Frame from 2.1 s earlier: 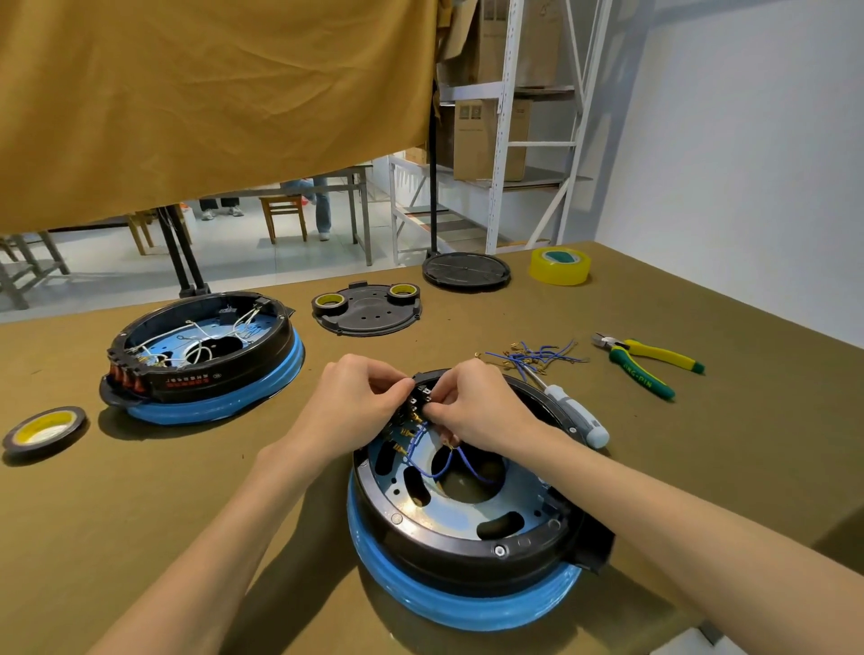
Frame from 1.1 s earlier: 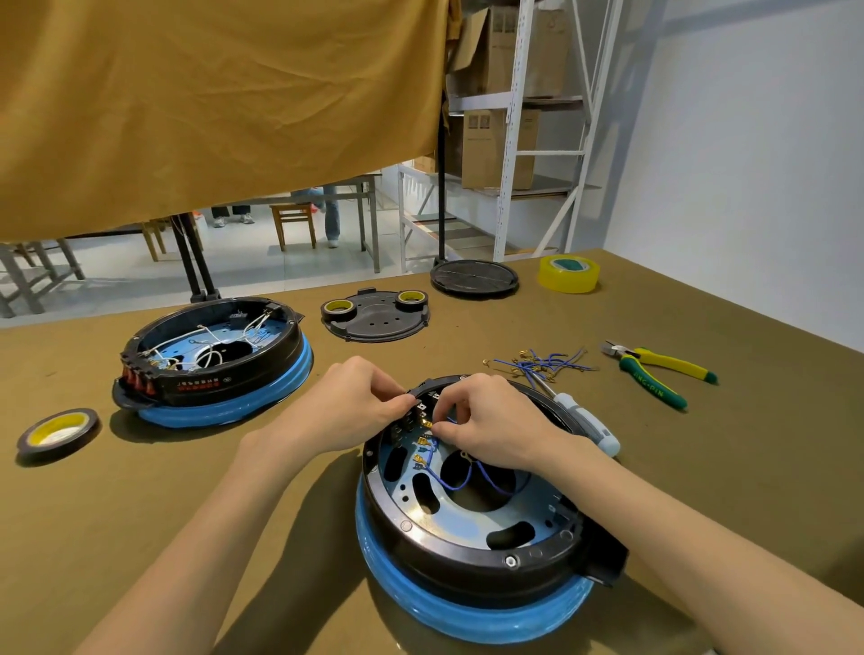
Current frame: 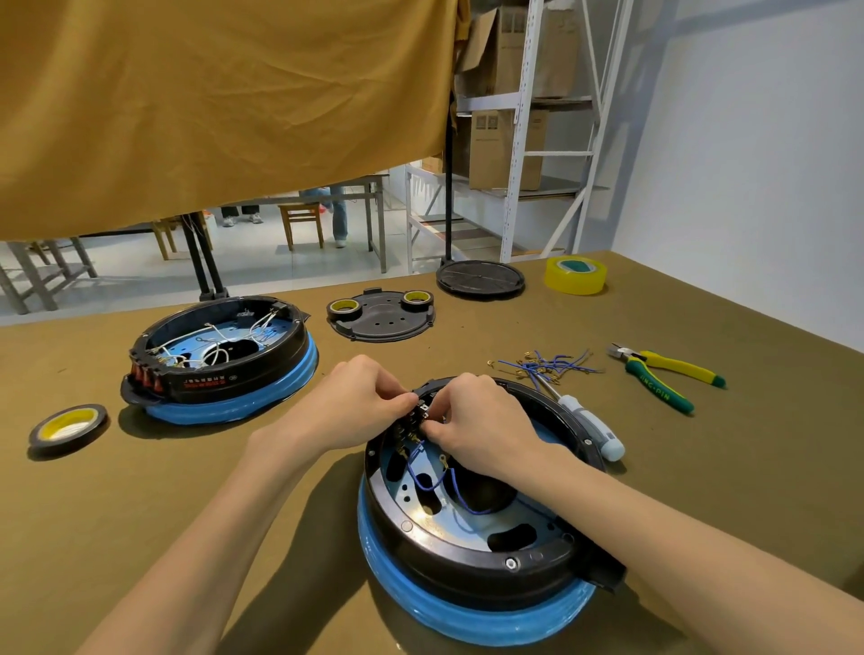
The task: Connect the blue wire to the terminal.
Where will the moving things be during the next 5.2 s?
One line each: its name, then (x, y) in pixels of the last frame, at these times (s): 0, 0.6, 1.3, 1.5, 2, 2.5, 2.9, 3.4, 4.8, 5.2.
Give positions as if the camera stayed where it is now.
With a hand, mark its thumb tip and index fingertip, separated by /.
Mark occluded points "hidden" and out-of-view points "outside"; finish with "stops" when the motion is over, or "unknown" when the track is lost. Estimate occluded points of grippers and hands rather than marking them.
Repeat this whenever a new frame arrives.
left hand: (416, 389)/(416, 405) (448, 419)/(408, 415) (444, 417)/(410, 410) (445, 419)/(414, 393) (449, 415)/(424, 395) (451, 413)/(423, 400) (442, 426)/(420, 379) (392, 390)/(416, 393) (397, 387)/(402, 391) (397, 387)/(403, 391)
right hand: (421, 417)/(427, 422) (455, 412)/(450, 418) (444, 412)/(445, 427) (445, 412)/(446, 427) (445, 412)/(446, 427) (444, 410)/(446, 426) (439, 408)/(447, 413) (406, 431)/(411, 433) (412, 434)/(417, 444) (412, 433)/(418, 443)

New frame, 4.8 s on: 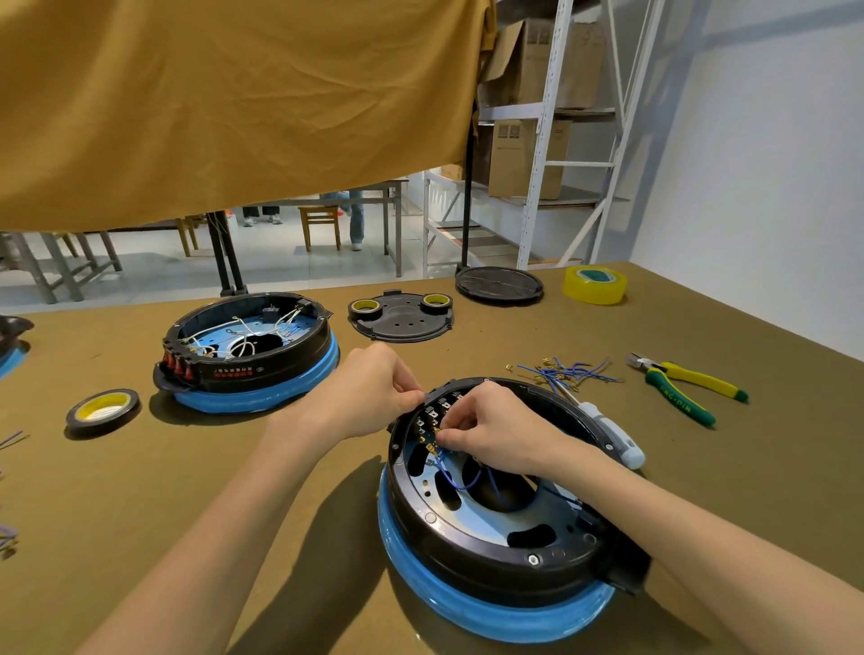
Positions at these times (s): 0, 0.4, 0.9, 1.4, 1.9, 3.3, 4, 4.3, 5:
blue wire with brass connectors: (466, 479) (467, 479) (461, 483) (461, 482) (446, 473) (472, 465) (470, 465) (469, 462) (476, 465)
left hand: (421, 385)/(425, 390) (421, 385)/(425, 389) (422, 386)/(426, 389) (422, 386)/(426, 390) (419, 388)/(420, 391) (450, 433)/(420, 407) (412, 403)/(427, 410) (413, 399)/(423, 401) (420, 412)/(418, 401)
right hand: (433, 431)/(438, 442) (433, 431)/(439, 441) (436, 430)/(442, 438) (435, 430)/(442, 437) (444, 428)/(451, 420) (455, 433)/(437, 432) (435, 429)/(430, 437) (439, 444)/(420, 442) (437, 451)/(433, 448)

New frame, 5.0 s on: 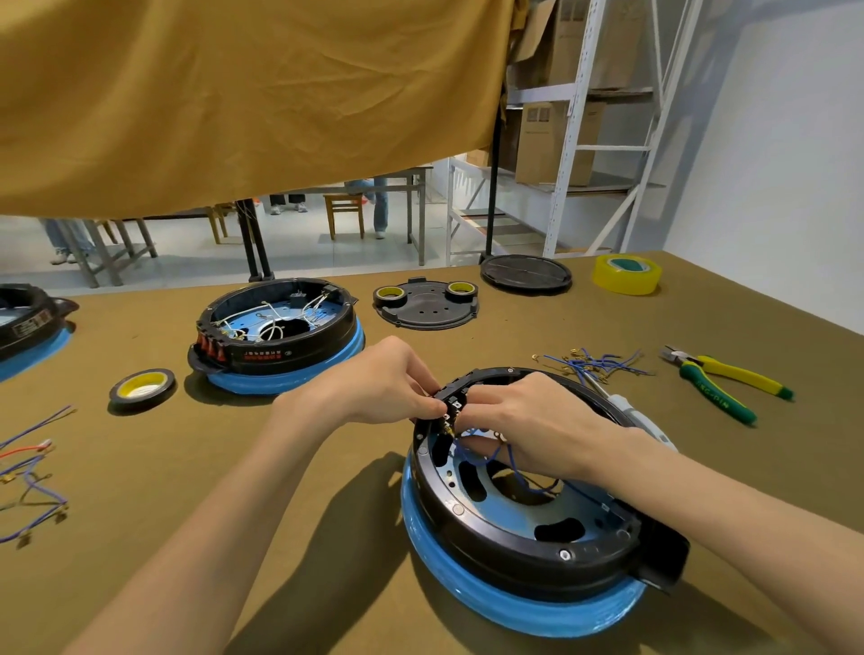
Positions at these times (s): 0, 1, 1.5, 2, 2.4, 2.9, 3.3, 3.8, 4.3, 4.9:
blue wire with brass connectors: (502, 454) (516, 460) (517, 463) (515, 466) (515, 476) (482, 454) (470, 480) (466, 476) (474, 484) (484, 493)
left hand: (446, 399)/(444, 388) (446, 397)/(440, 391) (444, 397)/(437, 396) (445, 398)/(437, 399) (444, 398)/(437, 400) (449, 408)/(438, 411) (447, 414)/(440, 419) (422, 420)/(434, 422) (415, 426)/(430, 425) (419, 433)/(430, 425)
right hand: (462, 438)/(459, 435) (473, 449)/(457, 447) (475, 457)/(463, 455) (486, 454)/(464, 452) (485, 451)/(469, 455) (450, 447)/(450, 441) (456, 448)/(451, 447) (455, 446)/(454, 447) (448, 441)/(446, 447) (442, 454)/(448, 455)

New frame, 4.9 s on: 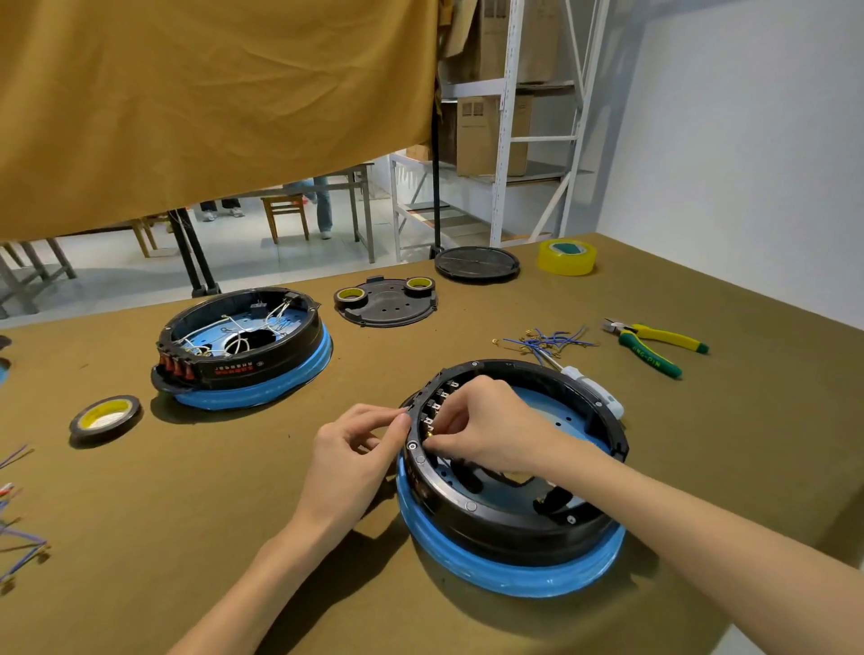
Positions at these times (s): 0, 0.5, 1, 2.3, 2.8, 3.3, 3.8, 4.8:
round black and blue cooker base: (513, 477) (514, 478) (513, 479) (514, 482) (516, 484) (515, 484) (513, 482) (492, 464)
blue wire with brass connectors: (466, 467) (473, 456) (478, 465) (478, 453) (482, 454) (482, 453) (543, 473) (528, 426)
left hand: (404, 421)/(411, 414) (402, 416)/(412, 389) (405, 415)/(412, 390) (413, 416)/(423, 382) (412, 417)/(422, 382) (411, 417)/(424, 383) (514, 450)/(536, 429) (557, 432)/(557, 442)
right hand: (425, 438)/(430, 438) (441, 416)/(442, 423) (435, 422)/(444, 416) (445, 408)/(446, 413) (465, 386)/(469, 397) (449, 401)/(451, 405) (554, 356)/(570, 391) (519, 346)/(545, 374)

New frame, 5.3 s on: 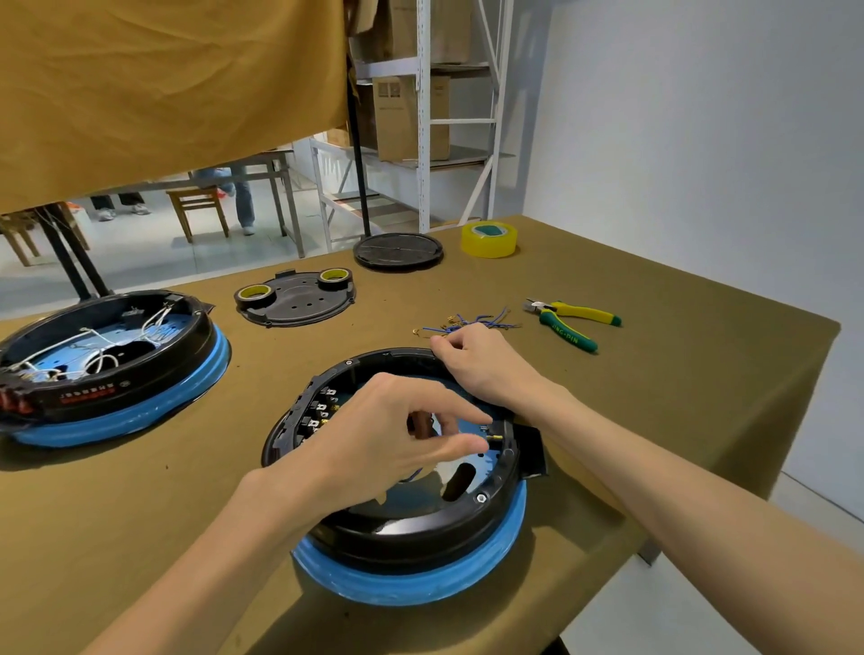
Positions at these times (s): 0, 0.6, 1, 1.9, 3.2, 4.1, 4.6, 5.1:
blue wire with brass connectors: (452, 435) (450, 444) (451, 433) (457, 432) (400, 469) (377, 468) (365, 468) (378, 459)
left hand: (484, 443)/(492, 418) (473, 443)/(476, 449) (473, 428)/(480, 436) (481, 431)/(478, 437) (397, 372)/(407, 377) (292, 406)/(303, 372) (296, 408)/(304, 374) (296, 410)/(304, 378)
right hand: (434, 337)/(466, 364) (433, 336)/(464, 364) (433, 336)/(462, 367) (433, 335)/(457, 370) (450, 319)/(444, 330) (315, 451)/(327, 461) (327, 435)/(328, 434) (345, 417)/(348, 418)

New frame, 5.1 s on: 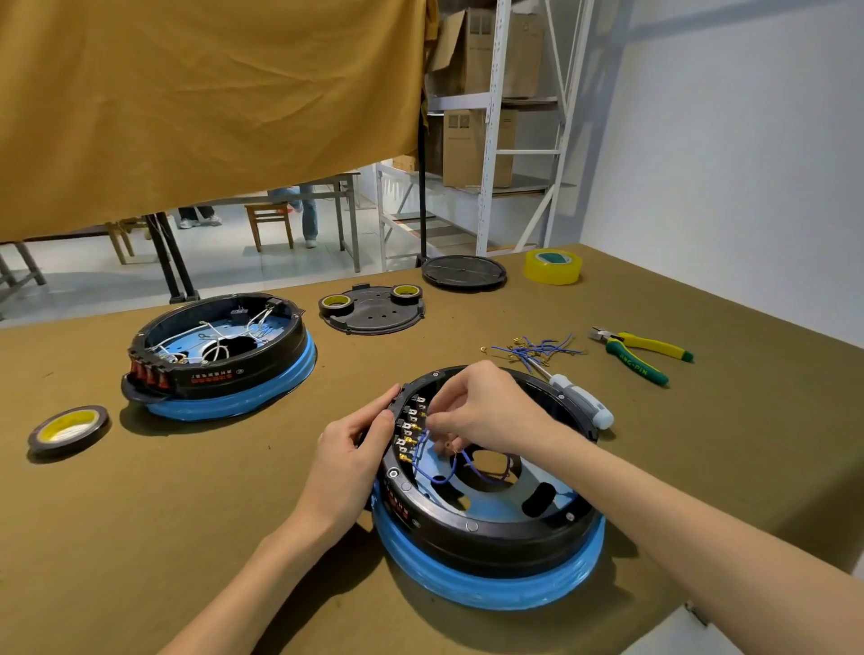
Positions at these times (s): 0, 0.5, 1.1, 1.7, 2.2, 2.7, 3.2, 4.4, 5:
blue wire with brass connectors: (455, 463) (457, 458) (458, 459) (530, 457) (535, 458) (469, 471) stops
screwdriver with white and gray handle: (571, 394) (571, 394) (571, 394) (571, 394) (571, 394) (571, 394) (571, 394) (606, 394) (638, 396)
left hand: (390, 409)/(395, 382) (394, 407)/(397, 380) (391, 410)/(398, 382) (554, 456)/(552, 455) (565, 456)/(565, 461) (477, 402)/(486, 393) (433, 392)/(457, 375) (437, 393)/(460, 377) (439, 395)/(462, 381)
right hand: (429, 421)/(430, 422) (432, 422)/(437, 407) (431, 420)/(435, 422) (535, 357)/(526, 359) (536, 368)/(523, 377) (562, 364)/(552, 363) (535, 359)/(540, 356) (551, 390)/(558, 386) (578, 363)/(581, 361)

